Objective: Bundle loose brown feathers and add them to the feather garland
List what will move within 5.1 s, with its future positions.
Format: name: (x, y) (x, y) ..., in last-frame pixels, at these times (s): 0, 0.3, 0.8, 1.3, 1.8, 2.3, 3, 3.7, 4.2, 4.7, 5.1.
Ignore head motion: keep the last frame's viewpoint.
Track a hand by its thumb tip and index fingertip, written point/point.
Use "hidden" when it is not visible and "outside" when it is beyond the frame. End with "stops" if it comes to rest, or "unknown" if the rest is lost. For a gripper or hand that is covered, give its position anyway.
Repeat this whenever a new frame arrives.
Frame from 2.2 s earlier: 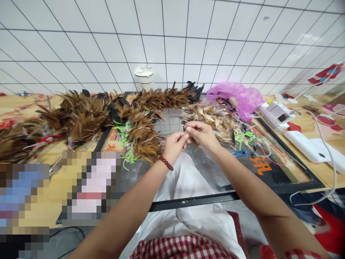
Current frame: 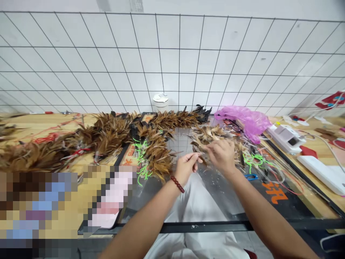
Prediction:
small bunch of brown feathers: (202, 155) (186, 150) (199, 163) (217, 180) (199, 154) (180, 146) (190, 148) (186, 149) stops
left hand: (201, 154)/(201, 156) (196, 151)/(195, 153) (204, 162)/(203, 170) (207, 174)/(215, 173) (194, 155)/(198, 158) (187, 148)/(187, 153) (194, 150)/(194, 155) (192, 150)/(192, 156) (192, 150)/(192, 156) (192, 149)/(192, 155) (191, 149)/(190, 152)
right hand: (206, 148)/(207, 149) (196, 158)/(195, 158) (198, 153)/(194, 154) (178, 159)/(177, 155) (219, 146)/(216, 142) (190, 135)/(189, 136) (198, 150)/(200, 153) (197, 135)/(199, 132) (215, 139)/(209, 140) (219, 149)/(214, 149) (212, 136)/(210, 137)

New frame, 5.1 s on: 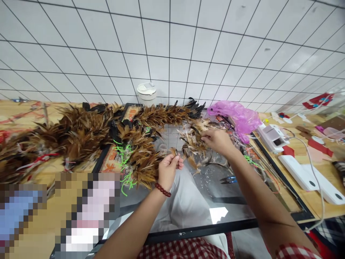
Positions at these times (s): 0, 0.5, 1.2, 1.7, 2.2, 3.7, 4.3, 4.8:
small bunch of brown feathers: (174, 152) (173, 152) (171, 151) (171, 151) (171, 151) (183, 155) (198, 154) (213, 152)
left hand: (181, 155)/(180, 157) (181, 155)/(180, 156) (181, 155)/(178, 156) (181, 156)/(179, 157) (179, 157)/(180, 158) (190, 161)/(188, 165) (193, 157)/(196, 158) (206, 152)/(209, 153)
right hand: (203, 138)/(202, 138) (207, 139)/(205, 136) (207, 144)/(208, 141) (195, 143)/(195, 143) (189, 156)/(188, 156) (186, 162)/(189, 163) (197, 153)/(195, 144) (200, 147)/(191, 133)

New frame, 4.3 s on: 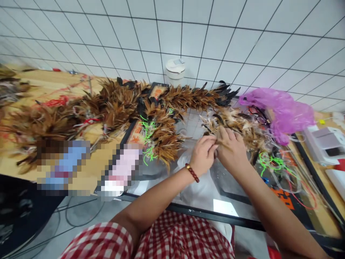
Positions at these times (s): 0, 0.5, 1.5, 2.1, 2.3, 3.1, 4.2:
small bunch of brown feathers: (221, 142) (240, 144) (226, 147) (193, 128) (197, 124) (202, 122) (218, 114)
left hand: (215, 145)/(218, 147) (231, 142)/(234, 144) (217, 148)/(217, 155) (202, 132)/(198, 138) (206, 128)/(202, 133) (210, 129)/(211, 130) (222, 120)/(221, 121)
right hand: (219, 142)/(219, 132) (224, 136)/(216, 120) (223, 124)/(221, 116) (227, 129)/(222, 126) (235, 133)/(230, 129) (236, 118)/(236, 119) (224, 128)/(229, 122)

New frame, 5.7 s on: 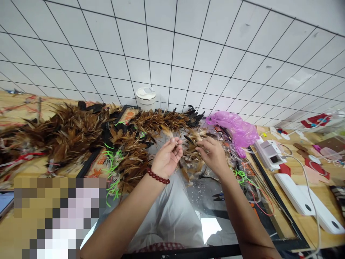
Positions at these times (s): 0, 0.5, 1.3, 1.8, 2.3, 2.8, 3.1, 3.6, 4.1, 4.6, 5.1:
small bunch of brown feathers: (169, 134) (169, 135) (185, 142) (164, 134) (176, 132) (192, 141) (186, 136) (191, 140) (197, 140) (170, 135) (174, 136)
left hand: (176, 140)/(178, 140) (174, 141)/(176, 140) (190, 149)/(189, 150) (171, 139)/(172, 138) (183, 140)/(183, 143) (192, 152)/(191, 159) (186, 145)/(187, 149) (190, 147)/(190, 152) (193, 151)/(194, 156) (176, 137)/(176, 141) (178, 141)/(178, 143)
right hand: (198, 148)/(195, 144) (194, 150)/(191, 151) (194, 153)/(190, 152) (195, 150)/(191, 151) (193, 152)/(190, 153) (194, 151)/(191, 151) (202, 146)/(200, 146) (197, 152)/(193, 153) (194, 150)/(196, 153) (201, 162)/(194, 164) (198, 162)/(194, 166)

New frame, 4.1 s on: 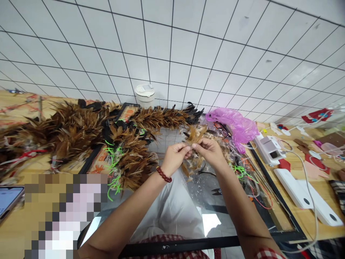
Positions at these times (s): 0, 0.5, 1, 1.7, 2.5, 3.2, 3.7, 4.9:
small bunch of brown feathers: (195, 136) (169, 131) (173, 132) (184, 135) (188, 138) (193, 136) (198, 141) (197, 138)
left hand: (192, 147)/(192, 151) (175, 133)/(175, 137) (177, 137)/(177, 139) (188, 142)/(187, 145) (192, 146)/(190, 149) (197, 148)/(194, 154) (199, 151)/(201, 154) (200, 151)/(200, 156)
right hand: (192, 145)/(195, 149) (200, 158)/(193, 160) (197, 158)/(193, 162) (198, 152)/(195, 153) (193, 148)/(193, 147) (192, 146)/(195, 148) (195, 147)/(196, 150) (196, 146)/(195, 150)

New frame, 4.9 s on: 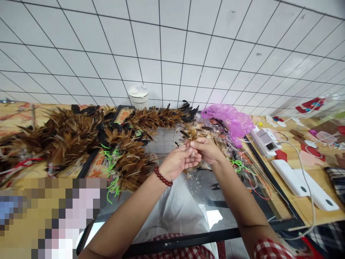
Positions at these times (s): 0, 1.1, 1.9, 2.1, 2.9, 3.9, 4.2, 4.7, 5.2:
small bunch of brown feathers: (191, 136) (170, 133) (167, 132) (166, 132) (187, 137) (185, 135) (185, 136) (186, 133) (187, 134)
left hand: (196, 148)/(196, 153) (175, 137)/(176, 138) (171, 137)/(173, 137) (171, 136)/(172, 137) (190, 145)/(189, 147) (189, 142)/(188, 145) (189, 143)/(189, 147) stops
right hand: (190, 144)/(190, 148) (206, 155)/(202, 156) (203, 150)/(200, 149) (198, 148)/(199, 150) (194, 142)/(195, 141) (191, 142)/(188, 140) (191, 142)/(187, 135) (193, 141)/(188, 135) (194, 144)/(190, 140)

